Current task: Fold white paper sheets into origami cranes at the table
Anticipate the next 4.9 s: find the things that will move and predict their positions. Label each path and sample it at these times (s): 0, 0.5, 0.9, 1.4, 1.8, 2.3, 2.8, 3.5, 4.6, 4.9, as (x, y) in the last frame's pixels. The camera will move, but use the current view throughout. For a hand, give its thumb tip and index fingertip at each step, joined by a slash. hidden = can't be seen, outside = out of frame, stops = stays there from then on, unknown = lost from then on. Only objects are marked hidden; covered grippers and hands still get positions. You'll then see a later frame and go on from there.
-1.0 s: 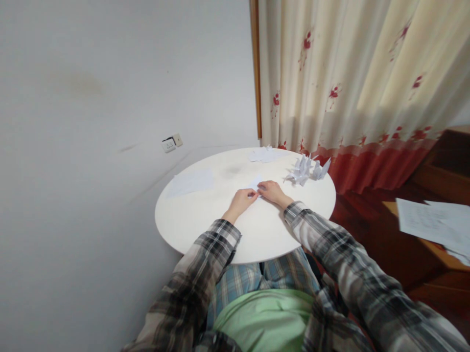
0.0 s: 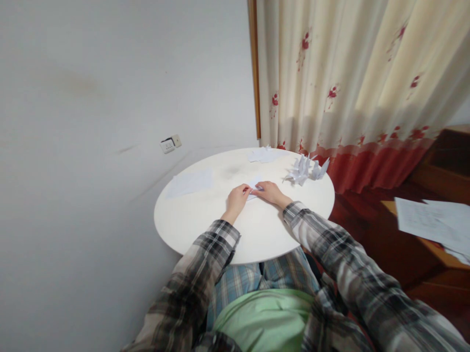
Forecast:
left hand: (251, 190)/(252, 191) (250, 191)/(252, 191) (251, 189)/(252, 189) (243, 185)/(241, 183) (257, 195)/(257, 190) (259, 199)/(261, 192) (260, 197)/(259, 195) (262, 198)/(259, 190) stops
right hand: (252, 192)/(256, 188) (254, 192)/(256, 187) (256, 189)/(255, 189) (261, 188)/(257, 186) (259, 186)/(258, 188) (262, 191)/(257, 187) (260, 190)/(259, 188) (261, 187)/(260, 185) (257, 193)/(251, 188) (259, 190)/(252, 185)

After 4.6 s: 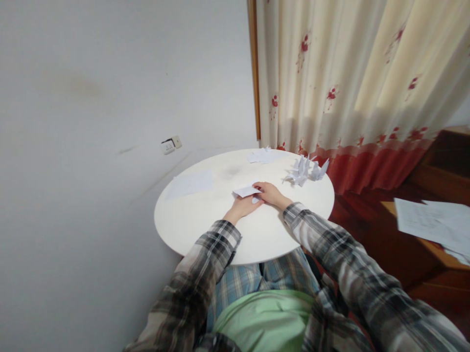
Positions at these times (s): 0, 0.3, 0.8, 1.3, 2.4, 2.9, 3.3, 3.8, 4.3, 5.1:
left hand: (262, 200)/(261, 192) (263, 200)/(259, 190) (262, 198)/(256, 187) (255, 195)/(246, 185) (257, 194)/(252, 191) (253, 196)/(253, 191) (253, 194)/(256, 191) (256, 197)/(257, 191) (260, 200)/(257, 191) (259, 200)/(257, 190)

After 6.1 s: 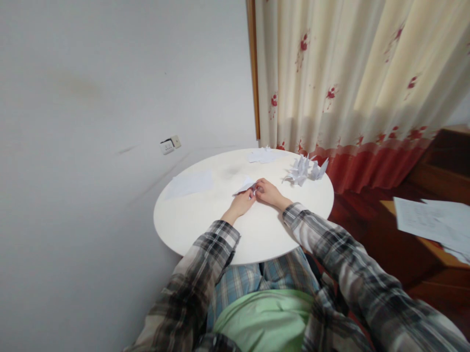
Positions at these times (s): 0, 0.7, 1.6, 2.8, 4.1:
right hand: (258, 192)/(254, 190) (255, 193)/(253, 193) (256, 193)/(252, 191) (255, 193)/(253, 191) (255, 194)/(250, 181)

